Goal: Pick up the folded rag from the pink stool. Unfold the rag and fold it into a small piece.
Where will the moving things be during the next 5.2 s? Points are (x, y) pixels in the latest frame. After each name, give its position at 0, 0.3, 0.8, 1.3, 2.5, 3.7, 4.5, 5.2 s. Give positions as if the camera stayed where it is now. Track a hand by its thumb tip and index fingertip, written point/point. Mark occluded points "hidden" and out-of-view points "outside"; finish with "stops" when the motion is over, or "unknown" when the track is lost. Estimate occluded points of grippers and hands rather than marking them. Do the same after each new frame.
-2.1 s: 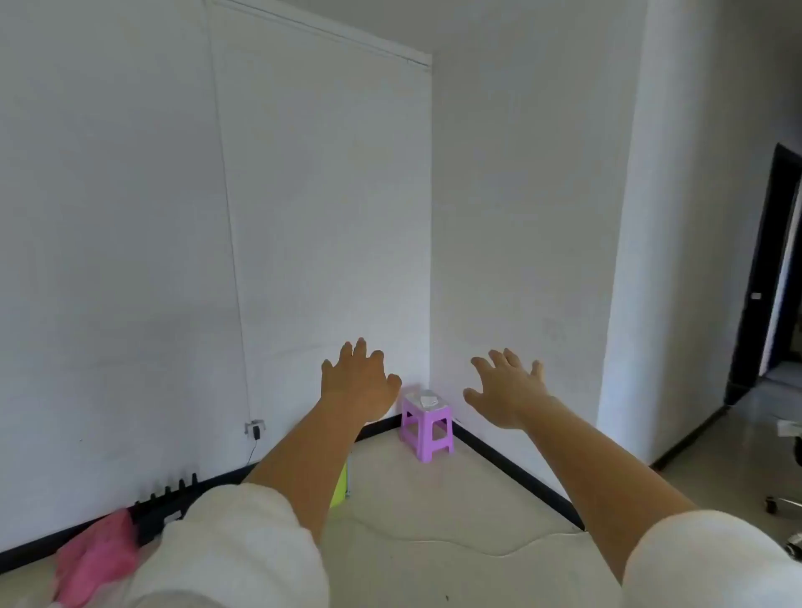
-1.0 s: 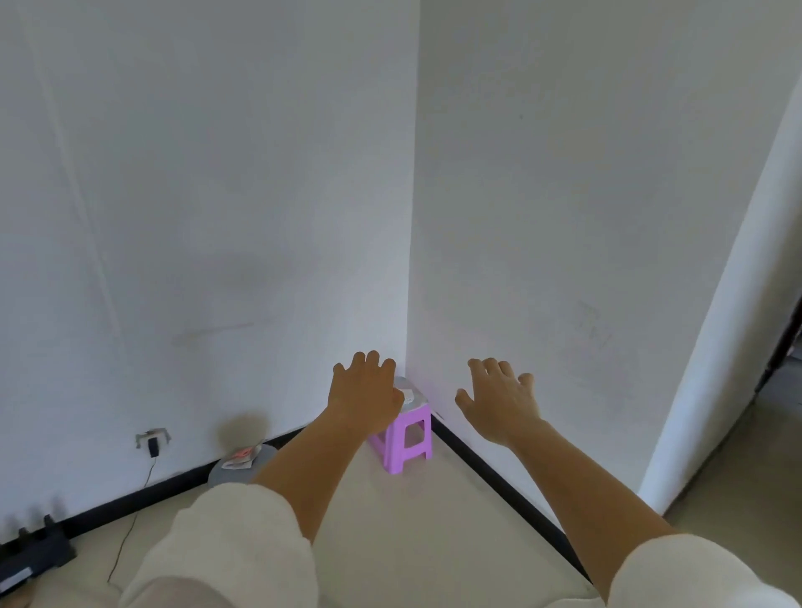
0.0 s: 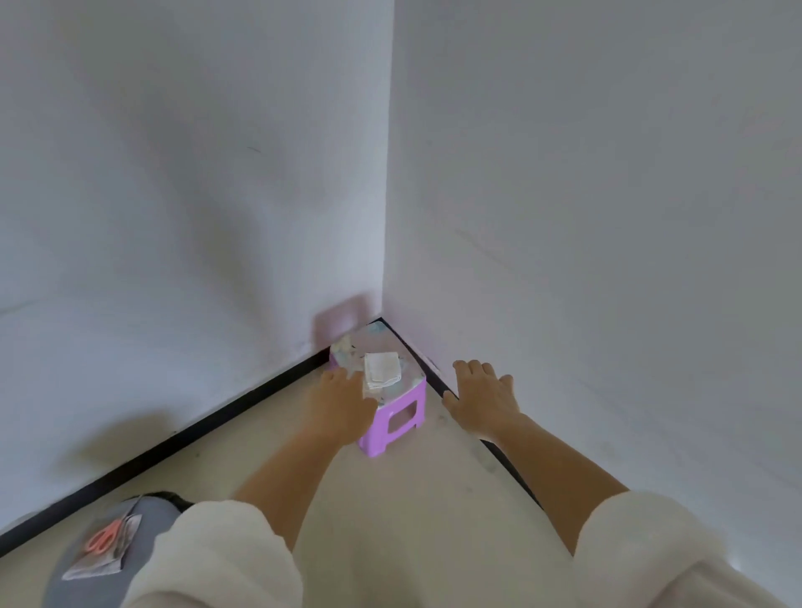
white folded rag: (382, 369) (382, 369) (382, 369) (385, 365) (592, 489) hidden hidden hidden
left hand: (368, 394)/(361, 384) (355, 339)/(350, 338) (370, 363)/(364, 360) (379, 368)/(374, 374) (579, 460)/(598, 472) unknown
right hand: (448, 385)/(456, 362) (409, 346)/(419, 336) (400, 367)/(407, 365) (391, 369)/(392, 368) (594, 511)/(598, 485) unknown

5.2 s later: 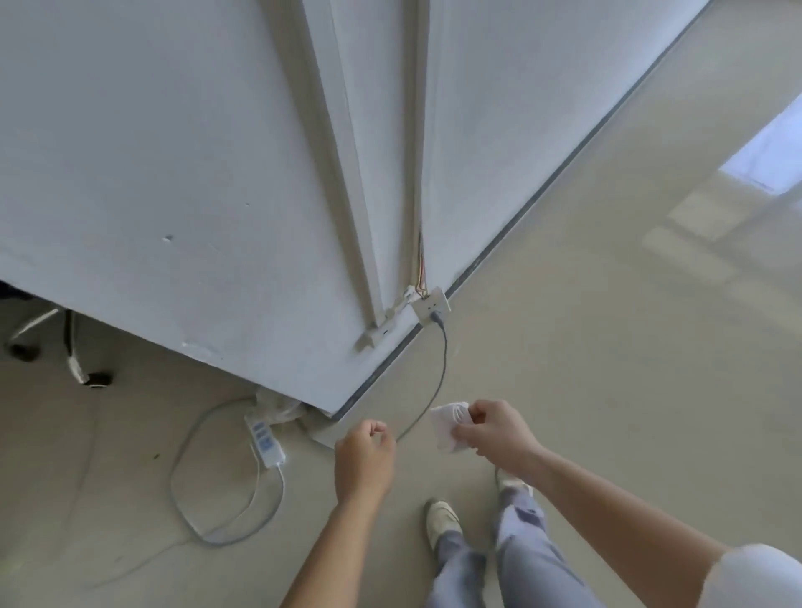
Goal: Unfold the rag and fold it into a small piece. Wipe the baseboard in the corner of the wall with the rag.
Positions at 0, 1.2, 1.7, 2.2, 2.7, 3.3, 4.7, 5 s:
white folded rag: (451, 425) (342, 430) (364, 398) (352, 404) (343, 420) (350, 425) (372, 403) (374, 380)
left hand: (382, 431)/(386, 427) (331, 412)/(327, 406) (332, 415)/(326, 408) (334, 413)/(325, 407) (337, 414)/(326, 408) (347, 417)/(330, 408) (353, 418)/(346, 393) (358, 418)/(349, 393)
right hand: (455, 435)/(466, 437) (343, 428)/(343, 430) (367, 400)/(358, 398) (356, 406)/(348, 406) (343, 418)/(338, 420) (348, 424)/(345, 426) (374, 402)/(370, 402) (378, 379)/(374, 381)

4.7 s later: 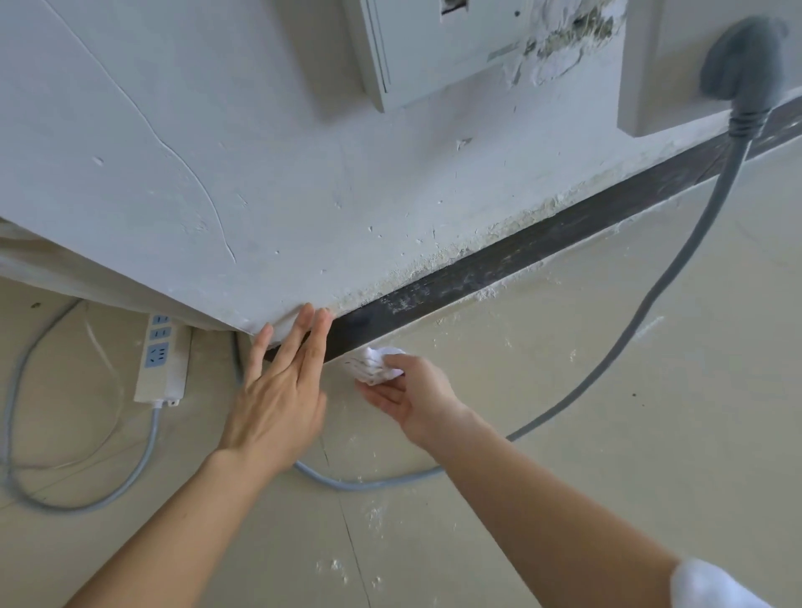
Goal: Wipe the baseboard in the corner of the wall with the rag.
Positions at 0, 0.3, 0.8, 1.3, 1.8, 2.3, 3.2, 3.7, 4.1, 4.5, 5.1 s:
white folded rag: (373, 364) (399, 312) (356, 341) (407, 356) (437, 310) (429, 321) (502, 270) (433, 309) (485, 315) (520, 247) (467, 296)
left hand: (303, 378)/(314, 309) (320, 385)/(321, 313) (332, 381)/(320, 313) (304, 389)/(320, 314) (304, 403)/(324, 320) (363, 362)/(394, 304) (422, 361)/(406, 286) (415, 356)/(407, 285) (419, 360)/(407, 283) (420, 358)/(402, 279) (419, 359)/(403, 276)
right hand: (381, 364)/(370, 359) (410, 313)/(398, 312) (363, 345)/(345, 341) (414, 361)/(403, 352) (449, 315)/(444, 307) (435, 318)/(425, 314) (509, 273)/(504, 267) (442, 309)/(434, 302) (485, 318)/(483, 307) (523, 248)/(513, 245) (477, 293)/(482, 283)

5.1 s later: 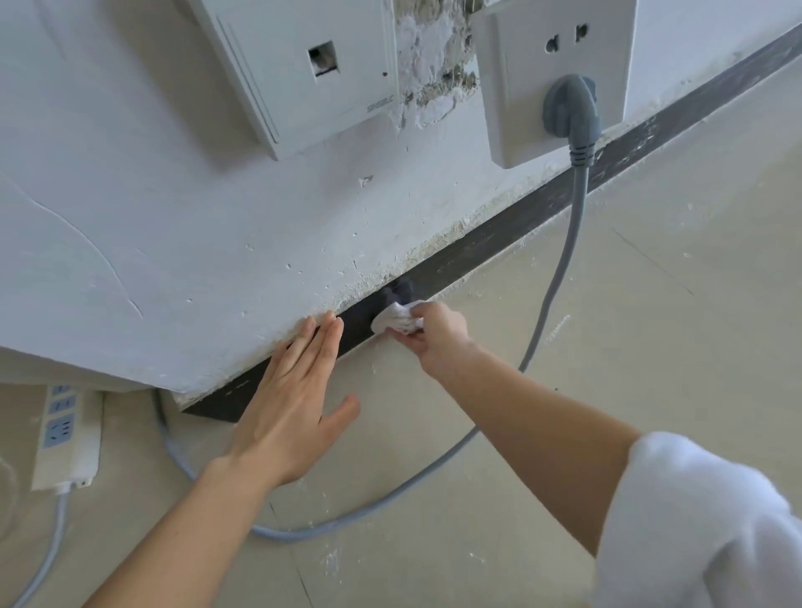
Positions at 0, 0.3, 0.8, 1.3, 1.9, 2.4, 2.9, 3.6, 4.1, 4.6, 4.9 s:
white folded rag: (397, 320) (444, 312) (577, 391) (509, 290) (436, 300) (499, 252) (442, 294) (453, 271) (492, 275) (542, 222) (439, 303)
left hand: (352, 388)/(329, 308) (338, 395)/(339, 326) (401, 337)/(418, 285) (410, 329)/(419, 260) (439, 289)/(433, 238) (457, 282)/(431, 248) (464, 273)/(490, 233) (441, 280)/(422, 266) (447, 280)/(424, 259) (450, 277)/(431, 257) (461, 276)/(459, 237)
right hand: (406, 316)/(410, 305) (456, 312)/(452, 309) (580, 370)/(568, 370) (514, 286)/(512, 290) (440, 298)/(431, 304) (509, 252)/(494, 252) (443, 299)/(442, 292) (466, 264)/(448, 270) (502, 270)/(485, 270) (558, 216)/(537, 219) (443, 307)/(433, 307)

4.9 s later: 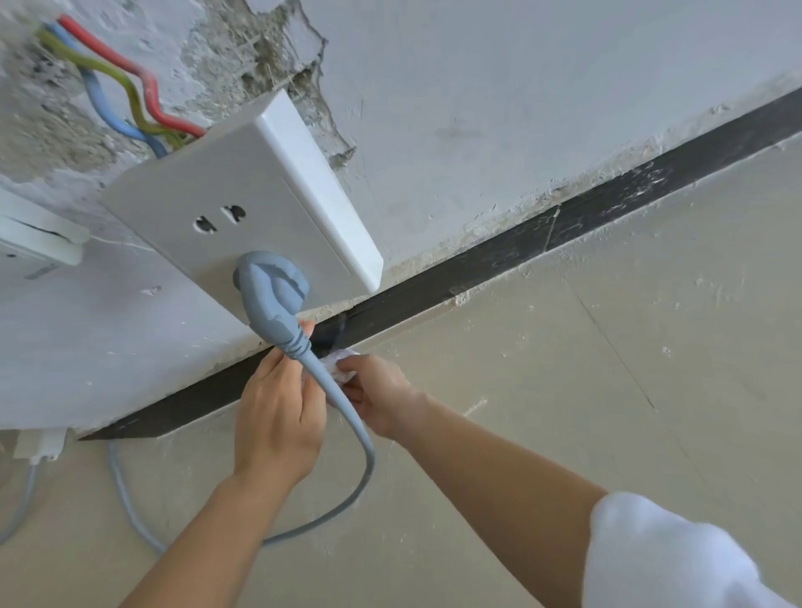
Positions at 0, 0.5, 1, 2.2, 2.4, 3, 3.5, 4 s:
white folded rag: (338, 365) (441, 304) (376, 331) (447, 315) (433, 295) (465, 313) (556, 244) (470, 293)
left hand: (316, 367)/(331, 316) (320, 368)/(311, 319) (310, 387)/(309, 312) (454, 238)/(513, 156) (457, 209)/(524, 124) (472, 219)/(527, 120) (481, 223)/(527, 117) (488, 226)/(527, 116)
right hand: (341, 370)/(329, 369) (457, 308)/(449, 300) (390, 332)/(376, 327) (453, 313)/(441, 312) (439, 291)/(419, 289) (479, 317)/(466, 310) (574, 249)/(570, 246) (486, 295)/(478, 288)

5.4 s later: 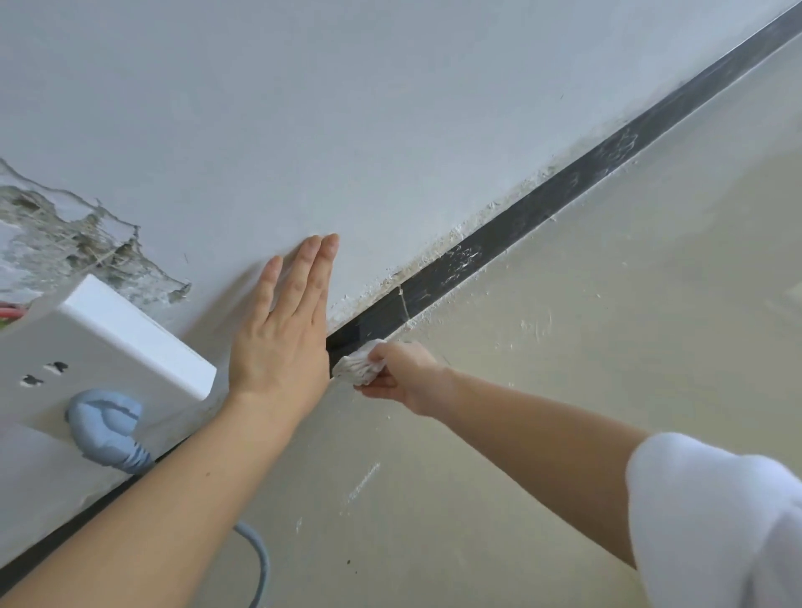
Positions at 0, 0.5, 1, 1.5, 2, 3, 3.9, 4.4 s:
white folded rag: (360, 364) (463, 298) (355, 360) (421, 308) (427, 310) (450, 279) (448, 270) (477, 294)
left hand: (309, 322)/(333, 245) (310, 313)/(353, 239) (307, 241)/(355, 182) (300, 247)/(365, 184) (390, 213)/(445, 150) (391, 232)/(438, 151) (391, 227)/(440, 149) (399, 206)/(449, 146)
right hand: (371, 362)/(364, 362) (474, 297)/(464, 290) (361, 362)/(352, 361) (428, 310)/(417, 306) (435, 310)/(427, 306) (456, 280)/(447, 276) (455, 270)/(445, 265) (483, 297)/(476, 293)

